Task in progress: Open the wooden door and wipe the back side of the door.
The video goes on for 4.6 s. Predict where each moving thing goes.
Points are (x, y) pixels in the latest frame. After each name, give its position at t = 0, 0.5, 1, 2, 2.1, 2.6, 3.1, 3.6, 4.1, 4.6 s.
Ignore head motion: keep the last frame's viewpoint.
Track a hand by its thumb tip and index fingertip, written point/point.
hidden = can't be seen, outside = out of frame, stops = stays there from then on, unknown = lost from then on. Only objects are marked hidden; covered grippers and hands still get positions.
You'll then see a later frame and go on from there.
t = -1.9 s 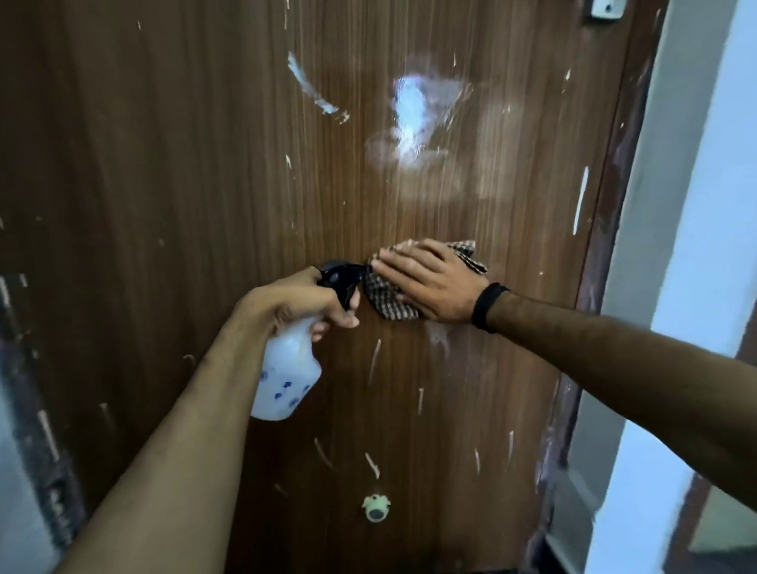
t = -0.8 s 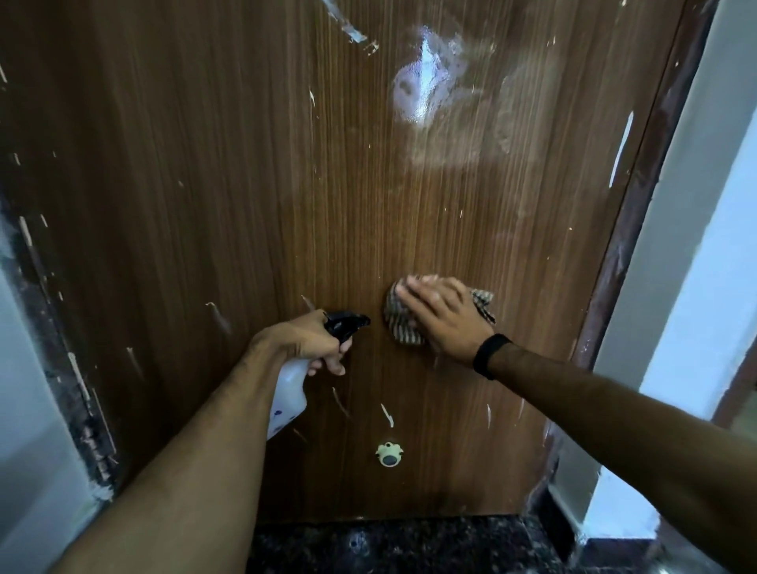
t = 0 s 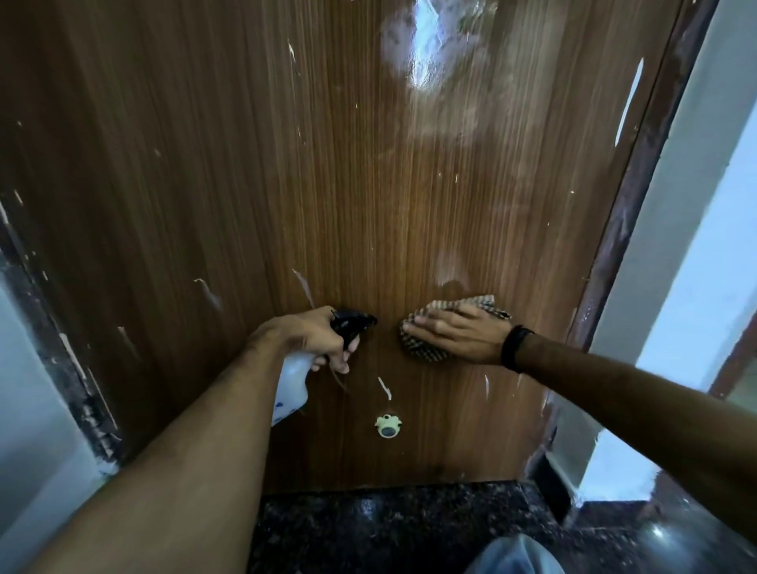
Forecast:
white spray bottle with black nozzle: (296, 370) (267, 392) (240, 404) (167, 438) (162, 438) (161, 428) (167, 445) (144, 462) (136, 464) (115, 482)
checkered cloth: (440, 327) (406, 328) (355, 313) (279, 245) (268, 239) (252, 298) (233, 315) (170, 282) (139, 298) (129, 320)
left hand: (341, 370)/(349, 353) (315, 388)/(323, 368) (287, 381)/(288, 359) (216, 402)/(219, 381) (211, 401)/(211, 380) (196, 377)/(189, 359) (201, 395)/(195, 376) (153, 405)/(145, 391) (152, 415)/(145, 394) (124, 426)/(115, 411)
right hand: (441, 336)/(412, 320) (406, 339)/(380, 307) (357, 323)/(328, 289) (289, 261)/(250, 216) (272, 250)/(237, 206) (261, 306)/(216, 276) (241, 330)/(198, 303) (184, 306)/(134, 262) (150, 316)/(101, 282) (129, 331)/(95, 312)

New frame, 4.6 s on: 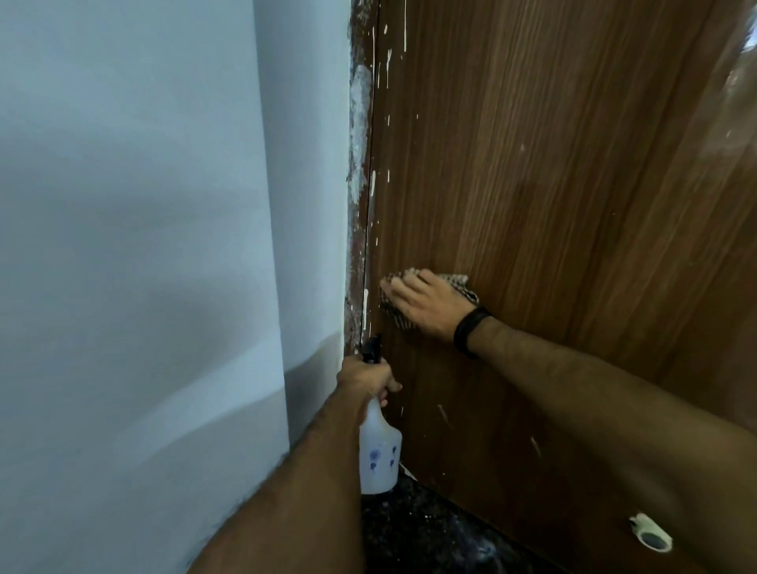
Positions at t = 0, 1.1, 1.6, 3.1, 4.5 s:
white spray bottle with black nozzle: (377, 431) (353, 444) (317, 447) (351, 551) (440, 560)
checkered cloth: (418, 296) (409, 335) (426, 300) (411, 407) (542, 472)
left hand: (393, 386)/(389, 370) (367, 405)/(370, 390) (351, 406)/(352, 390) (376, 498)/(375, 484) (482, 522)/(482, 503)
right hand: (416, 306)/(395, 281) (392, 353)/(376, 338) (429, 308)/(410, 283) (382, 409)/(379, 408) (540, 479)/(563, 467)

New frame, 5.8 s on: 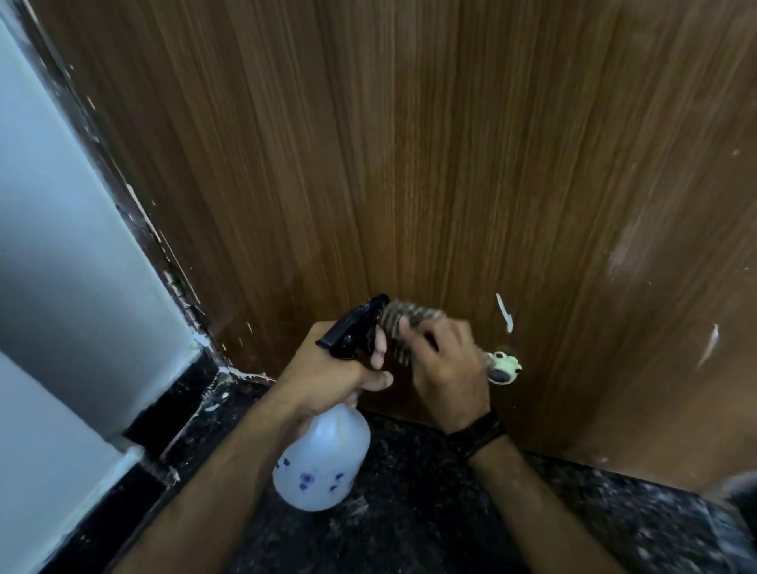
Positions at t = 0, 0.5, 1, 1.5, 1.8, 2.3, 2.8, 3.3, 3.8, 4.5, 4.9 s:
white spray bottle with black nozzle: (330, 432) (332, 446) (368, 462) (388, 455) (378, 441) (513, 469) (592, 472) (661, 474) (704, 497) (653, 512) (636, 515)
checkered cloth: (412, 328) (430, 337) (501, 323) (531, 324) (492, 349) (660, 352) (727, 385) outside outside outside (755, 438)
left hand: (389, 379)/(389, 354) (394, 392)/(393, 369) (439, 412)/(440, 389) (468, 400)/(466, 372) (457, 392)/(459, 365) (609, 438)/(618, 411) (690, 441)/(701, 419) outside outside outside (739, 498)/(756, 479)
right hand: (422, 339)/(409, 317) (443, 348)/(439, 319) (495, 322)/(521, 317) (518, 324)/(553, 324) (464, 354)/(462, 335) (660, 348)/(701, 345) (708, 371)/(756, 383) outside outside outside outside

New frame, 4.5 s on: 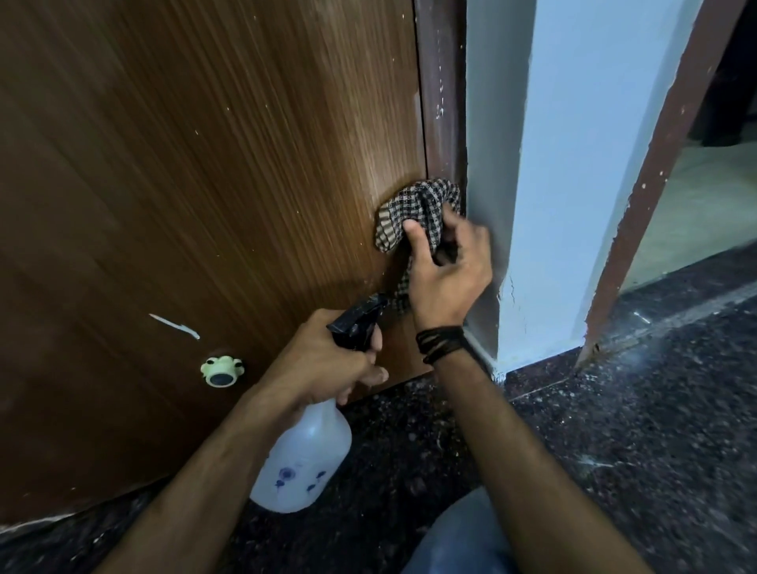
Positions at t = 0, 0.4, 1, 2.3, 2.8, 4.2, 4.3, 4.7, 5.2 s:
white spray bottle with black nozzle: (311, 430) (308, 438) (300, 468) (330, 454) (328, 459) (295, 474) (298, 473) (278, 486) (256, 520)
checkered cloth: (418, 222) (426, 316) (397, 338) (439, 327) (442, 313) (374, 326) (400, 292) (406, 350) (395, 359)
left hand: (382, 373)/(380, 351) (374, 377)/(373, 358) (363, 411)/(363, 392) (389, 407)/(389, 388) (388, 414)/(389, 395) (348, 406)/(345, 387) (351, 411)/(350, 392) (332, 424)/(329, 406) (310, 465)/(306, 443)
right hand: (411, 226)/(442, 215) (426, 308)/(445, 320) (401, 339)/(413, 350) (436, 329)/(442, 340) (438, 312)/(446, 327) (377, 320)/(396, 325) (403, 286)/(420, 295) (409, 349)/(437, 350) (399, 357)/(425, 362)

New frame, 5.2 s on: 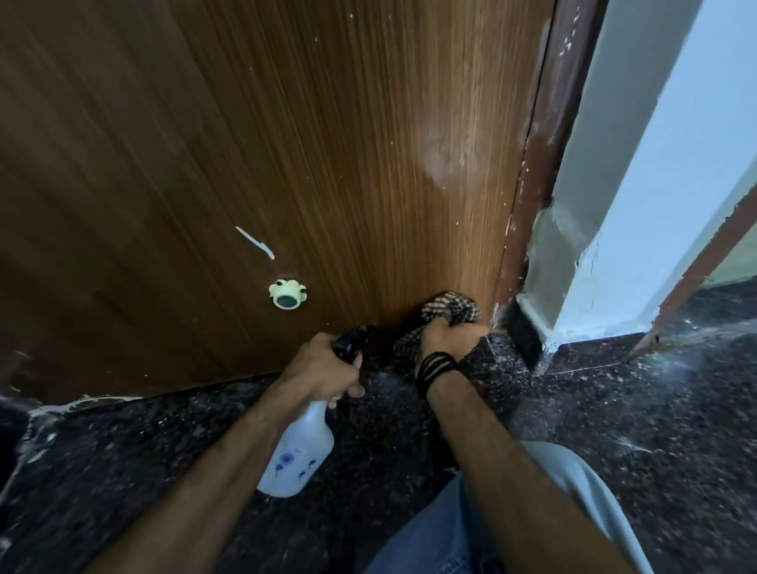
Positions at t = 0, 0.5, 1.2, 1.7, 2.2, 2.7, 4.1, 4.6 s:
white spray bottle with black nozzle: (306, 428) (250, 446) (192, 458) (153, 472) (131, 480) (63, 517) outside outside
checkered cloth: (442, 315) (355, 324) (298, 350) (254, 361) (231, 371) (177, 382) (33, 368) (63, 306)
left hand: (357, 392)/(357, 373) (303, 400)/(300, 384) (247, 402)/(241, 387) (206, 411)/(201, 398) (172, 415)/(162, 402) (103, 447)/(91, 436) outside (28, 393)/(10, 378)
right hand: (448, 314)/(472, 323) (359, 322)/(372, 325) (295, 358)/(293, 353) (259, 359)/(272, 363) (223, 381)/(218, 374) (172, 393)/(154, 387) (22, 397)/outside (39, 338)/(29, 327)

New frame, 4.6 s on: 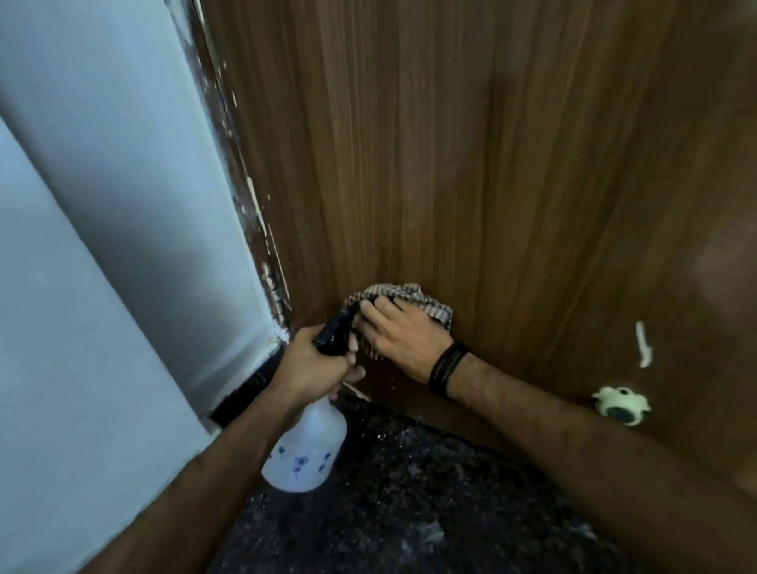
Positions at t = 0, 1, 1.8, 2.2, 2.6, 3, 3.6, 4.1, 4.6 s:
white spray bottle with black nozzle: (311, 424) (248, 135) outside outside outside hidden hidden hidden hidden
checkered cloth: (399, 308) outside outside hidden hidden hidden hidden hidden hidden
left hand: (356, 371)/(355, 354) (358, 21)/outside outside unknown
right hand: (377, 327)/(367, 311) outside outside unknown

